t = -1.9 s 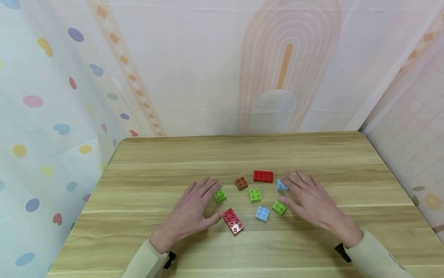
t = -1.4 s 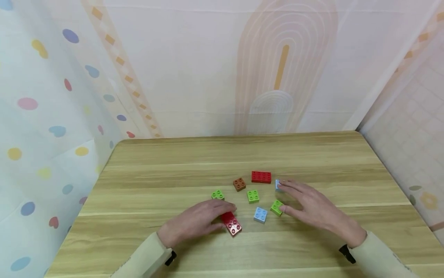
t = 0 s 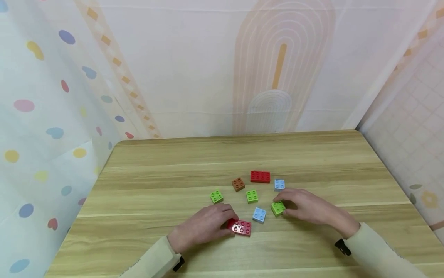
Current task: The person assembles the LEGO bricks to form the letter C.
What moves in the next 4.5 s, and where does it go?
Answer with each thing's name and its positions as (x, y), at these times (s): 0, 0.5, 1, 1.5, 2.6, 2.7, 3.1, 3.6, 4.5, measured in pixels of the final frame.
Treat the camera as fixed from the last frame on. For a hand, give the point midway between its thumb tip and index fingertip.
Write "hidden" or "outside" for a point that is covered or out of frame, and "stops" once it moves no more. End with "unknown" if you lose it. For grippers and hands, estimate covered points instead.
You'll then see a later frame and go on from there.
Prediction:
square green LEGO brick: (277, 208) (274, 210) (265, 219) (255, 222) (251, 225) stops
left hand: (226, 226) (225, 227) (226, 228) (226, 227) (225, 229) (225, 229) (225, 229) (225, 229) (210, 198)
right hand: (267, 206) (263, 211) (254, 217) (244, 222) (240, 225) stops

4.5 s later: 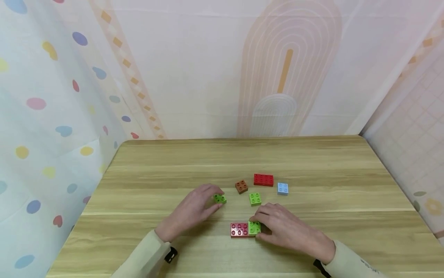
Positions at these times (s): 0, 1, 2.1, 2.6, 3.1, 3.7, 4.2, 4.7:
square green LEGO brick: (220, 199) (220, 198) (216, 197) (218, 198) (220, 201) (221, 203) (223, 207) (226, 212)
left hand: (213, 199) (213, 196) (209, 196) (210, 197) (212, 200) (214, 202) (215, 206) (217, 212)

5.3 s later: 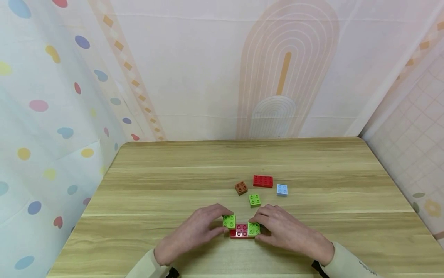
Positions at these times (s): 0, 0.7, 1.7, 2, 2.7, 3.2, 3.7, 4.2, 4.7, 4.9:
left hand: (221, 222) (221, 226) stops
right hand: (242, 229) (242, 228) (243, 228) (243, 229) (242, 229) (242, 228) (250, 215) stops

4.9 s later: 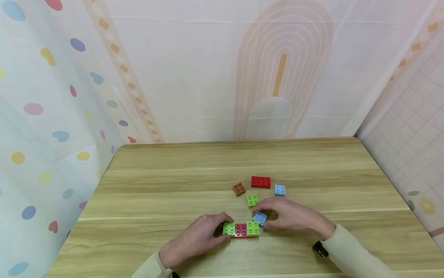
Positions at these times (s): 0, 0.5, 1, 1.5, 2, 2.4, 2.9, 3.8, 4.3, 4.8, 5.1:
square green LEGO brick: (253, 229) (253, 228) (254, 228) (259, 225) (260, 225) (259, 225) (260, 226) (260, 222) (258, 222) stops
light blue LEGO brick: (260, 219) (260, 218) (264, 216) (268, 205) (265, 203) (261, 206) (253, 211) (243, 216) (240, 217) (237, 220) (237, 220)
right hand: (247, 217) (247, 217) (251, 215) (255, 204) (252, 203) (248, 206) (241, 212) (231, 216) (227, 217) (225, 219) (225, 220)

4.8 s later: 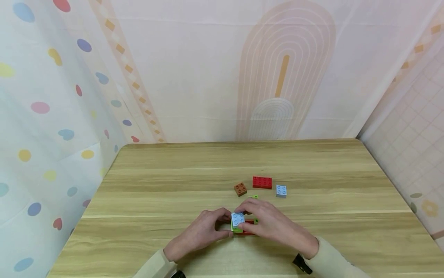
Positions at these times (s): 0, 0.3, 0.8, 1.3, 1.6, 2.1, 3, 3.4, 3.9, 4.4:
right hand: (227, 219) (226, 220) (226, 221) (225, 221) (225, 222) (225, 222) (225, 223) (225, 223) (232, 213) (244, 200)

